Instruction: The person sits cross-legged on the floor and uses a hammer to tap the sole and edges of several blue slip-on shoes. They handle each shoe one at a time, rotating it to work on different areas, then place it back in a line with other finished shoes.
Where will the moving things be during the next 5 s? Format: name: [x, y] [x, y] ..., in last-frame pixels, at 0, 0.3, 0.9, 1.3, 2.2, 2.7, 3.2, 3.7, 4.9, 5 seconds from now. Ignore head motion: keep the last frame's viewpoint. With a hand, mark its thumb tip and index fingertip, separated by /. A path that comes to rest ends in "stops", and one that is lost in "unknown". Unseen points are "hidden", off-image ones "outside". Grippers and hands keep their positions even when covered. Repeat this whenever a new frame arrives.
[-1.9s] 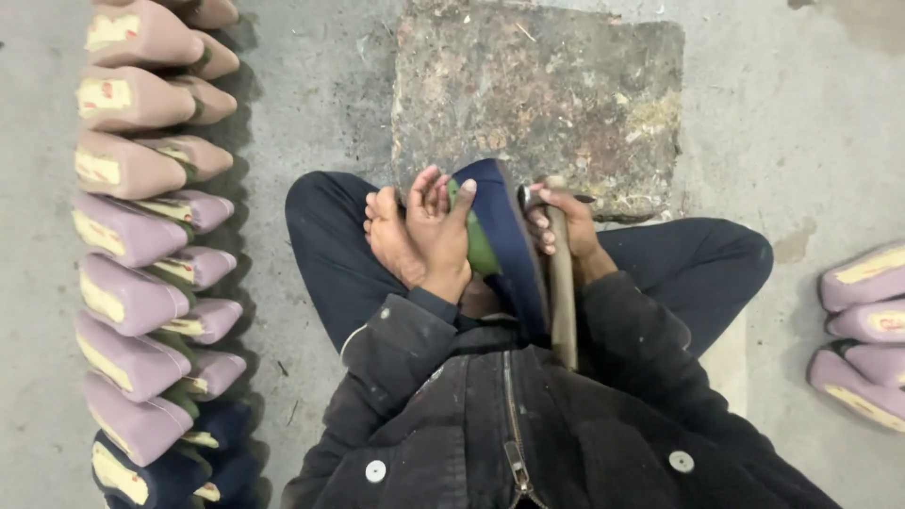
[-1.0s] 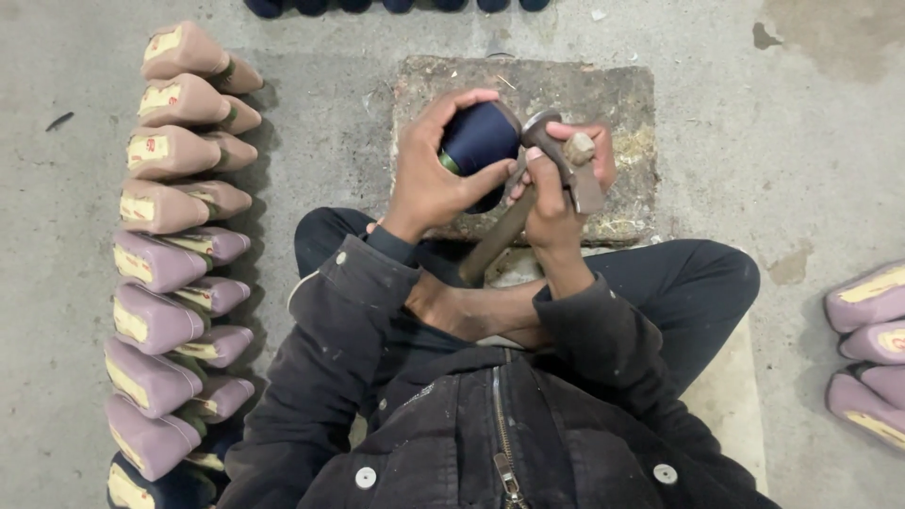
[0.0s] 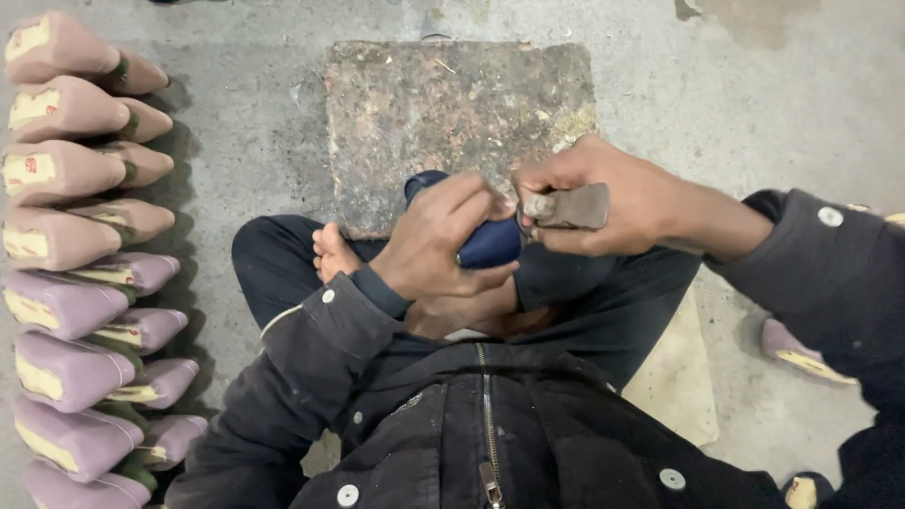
wooden-handled hammer: [568, 212] [563, 210] [575, 312] [583, 320] [540, 316] [537, 317] [537, 308] [520, 241] [527, 243] [522, 222]
navy slip-on shoe on a green last: [467, 223] [458, 229] [450, 234] [455, 247] [430, 258] [468, 242] [471, 230] [470, 218] stops
left hand: [521, 257]/[497, 216] [516, 275]/[500, 238] [522, 305]/[515, 264] [509, 328]/[509, 301] [388, 278]/[355, 230] [473, 239]/[472, 250] [465, 211]/[482, 229] [459, 203]/[476, 223] stops
right hand: [529, 235]/[540, 229] [532, 242]/[527, 247] [530, 272]/[531, 261] [530, 292]/[528, 288] [501, 286]/[493, 276] [497, 284]/[489, 268] [489, 267]/[484, 271] [473, 177]/[474, 184] [481, 181]/[484, 181] [475, 167]/[477, 167]

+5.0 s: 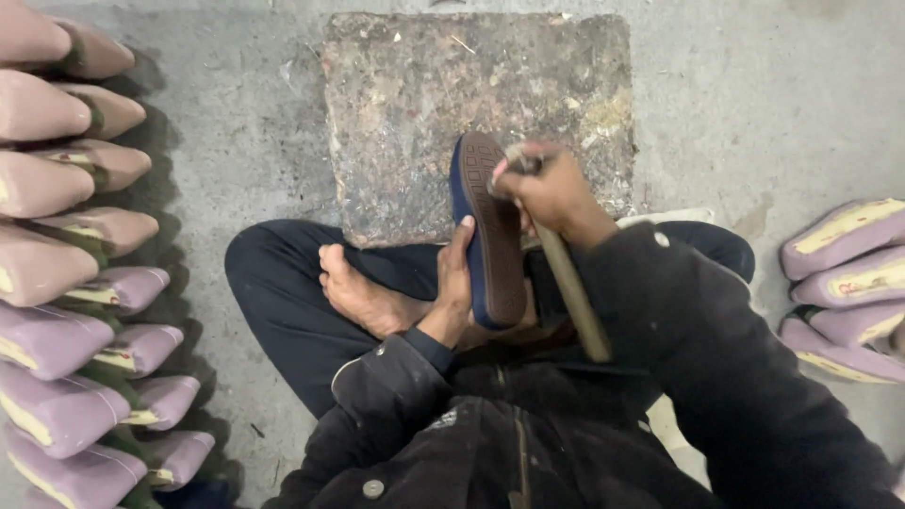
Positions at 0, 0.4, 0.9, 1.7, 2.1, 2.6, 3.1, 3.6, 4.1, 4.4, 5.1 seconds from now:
wooden-handled hammer: [549, 243] [542, 202] [548, 210] stops
navy slip-on shoe on a green last: [488, 230] [489, 227] [486, 239] [486, 319] [482, 309] [559, 9] outside outside outside stops
navy slip-on shoe on a green last: hidden hidden hidden hidden hidden [821, 178] [821, 178] [821, 178] [821, 178] [843, 167] [678, 161]
left hand: [480, 214]/[499, 232] [484, 218]/[502, 237] [467, 273]/[383, 250] [428, 219]/[487, 241] [441, 243]/[477, 202] [577, 16]/outside outside outside [821, 69]/[804, 45] [850, 168]/[833, 153] [712, 102]/[707, 97]
right hand: [500, 184]/[502, 183] [496, 147]/[502, 147] [536, 278]/[489, 240] [524, 430]/[494, 360] [517, 395]/[507, 328] [569, 82]/outside outside outside [769, 70]/[812, 41] [784, 163]/[869, 168] [685, 165]/[666, 131]

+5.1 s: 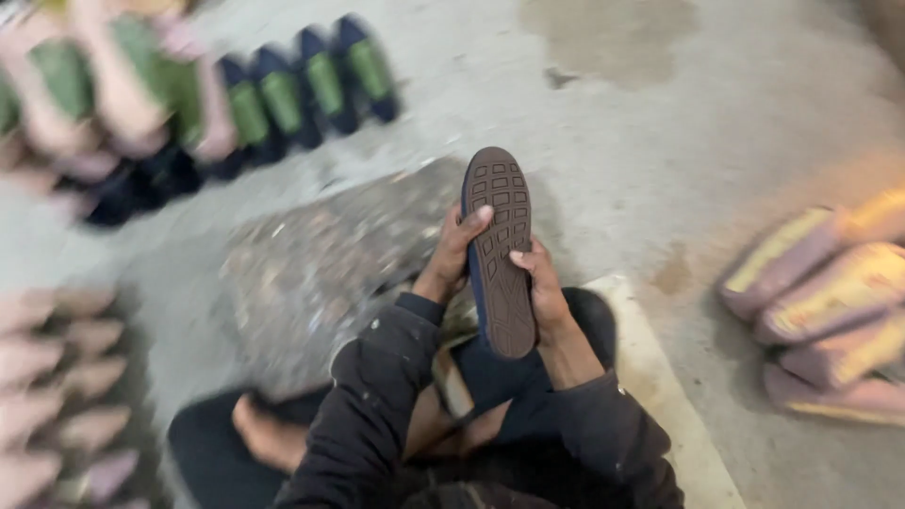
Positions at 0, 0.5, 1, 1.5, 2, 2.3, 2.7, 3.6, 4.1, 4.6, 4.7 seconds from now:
wooden-handled hammer: [447, 370] [447, 370] [422, 319] [430, 485] [408, 479] [382, 467] [363, 422] [365, 305] [351, 314] [271, 363] [308, 369]
navy slip-on shoe on a green last: [499, 252] [383, 404] [357, 404] [356, 402] [359, 389] [358, 378] [352, 373] [357, 371] [352, 375] [278, 303] [307, 305]
left hand: [496, 201]/[509, 193] [348, 399]/[344, 368] [352, 408]/[369, 400] [355, 401]/[385, 390] [360, 394]/[375, 384] [364, 388]/[369, 380] [358, 388]/[364, 381] [358, 395]/[377, 372] [367, 390]/[368, 366] [332, 329]/[258, 268] [346, 327]/[291, 271]
right hand: [516, 251]/[510, 222] [402, 358]/[372, 359] [438, 353]/[445, 295] [410, 437]/[396, 414] [391, 440]/[380, 417] [357, 411]/[368, 431] [337, 369]/[342, 378] [330, 284]/[337, 294] [307, 286]/[309, 293] [230, 313]/[221, 293] [274, 317]/[262, 295]

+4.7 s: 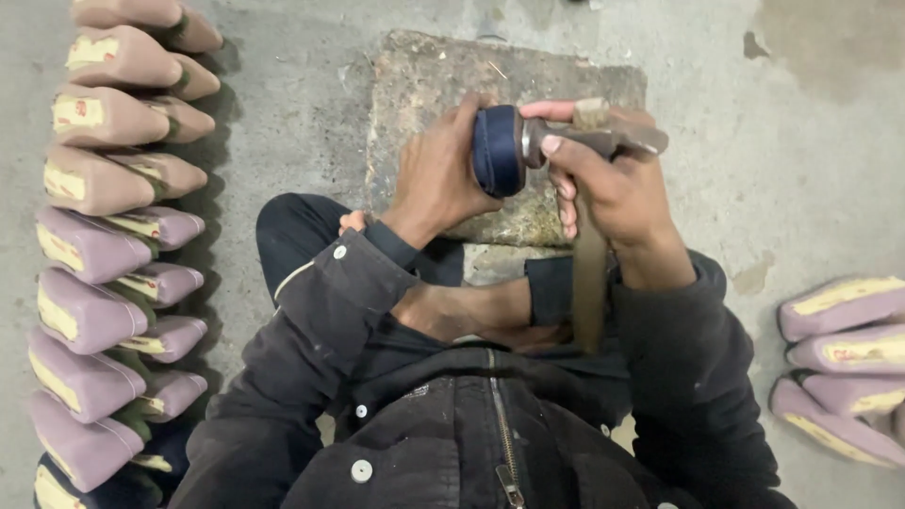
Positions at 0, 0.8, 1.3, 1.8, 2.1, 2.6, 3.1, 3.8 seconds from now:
wooden-handled hammer: [590, 205] [614, 291] [602, 328] [569, 313] [558, 283] [545, 238] [555, 203] [547, 169]
navy slip-on shoe on a green last: [496, 150] [523, 201] [504, 229] [486, 241] [480, 238] [479, 236] [478, 233] [497, 225]
left hand: [505, 192]/[488, 106] [498, 206]/[519, 158] [531, 260]/[513, 212] [503, 284]/[494, 244] [495, 275]/[506, 259] [500, 266]/[506, 261] [495, 266]/[508, 255] [496, 246]/[493, 225]
right hand: [544, 139]/[522, 111] [587, 225]/[576, 196] [557, 276]/[543, 254] [523, 252]/[519, 240] [512, 225]/[513, 225] [495, 188]/[501, 196] [489, 170]/[500, 167] [492, 164]/[499, 164]

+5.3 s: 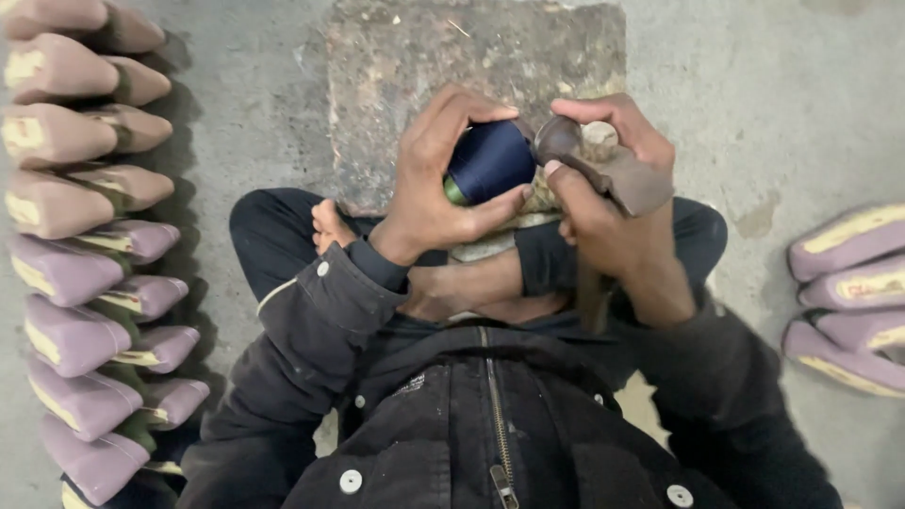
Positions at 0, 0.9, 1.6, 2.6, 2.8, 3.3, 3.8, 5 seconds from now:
wooden-handled hammer: [597, 205] [623, 197] [555, 219] [572, 298] [554, 329] [510, 300] [495, 259] [499, 240]
navy slip-on shoe on a green last: [488, 163] [508, 215] [467, 175] [465, 250] [454, 255] [448, 214] stops
left hand: [529, 184]/[514, 114] [541, 255]/[533, 191] [508, 193]/[492, 127] [504, 302]/[487, 232] [490, 332]/[441, 237] [496, 301]/[414, 213] [479, 256]/[418, 163] [482, 225]/[423, 143]
right hand: [554, 154]/[551, 116] [565, 214]/[562, 182] [522, 198]/[538, 170] [528, 273]/[527, 264] [505, 321]/[497, 297] [457, 249]/[462, 243] [437, 203]/[452, 185] [449, 173]/[452, 184]

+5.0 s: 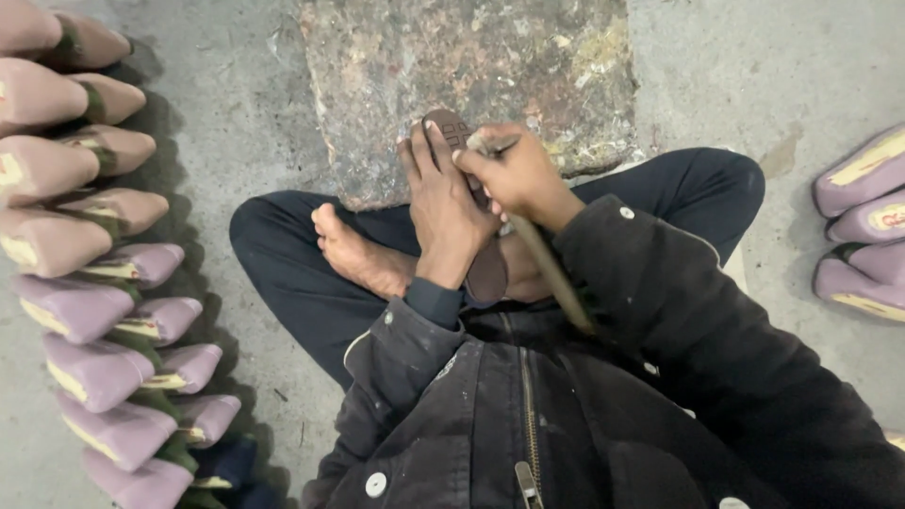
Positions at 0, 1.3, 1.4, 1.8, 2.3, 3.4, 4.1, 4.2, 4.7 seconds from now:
wooden-handled hammer: [520, 223] [501, 173] [498, 169] [501, 140] hidden [489, 171] stops
navy slip-on shoe on a green last: [464, 205] [449, 190] [449, 190] [440, 208] [446, 164] [431, 174] [436, 166] [434, 168] [425, 173]
left hand: [498, 208]/[426, 130] [502, 255]/[415, 190] [503, 261]/[412, 189] [475, 227]/[400, 170] [427, 137]/[397, 95] [424, 150]/[394, 109] [433, 172]/[389, 134] [431, 173]/[388, 135] [420, 122]/[404, 98]
right hand: [459, 159]/[463, 171] [434, 126]/[459, 138] [430, 116]/[457, 128] [478, 123]/[488, 94] [473, 137]/[435, 99] [414, 160]/[445, 114] [439, 177]/[435, 136] [440, 180]/[434, 139] [440, 190]/[446, 130]

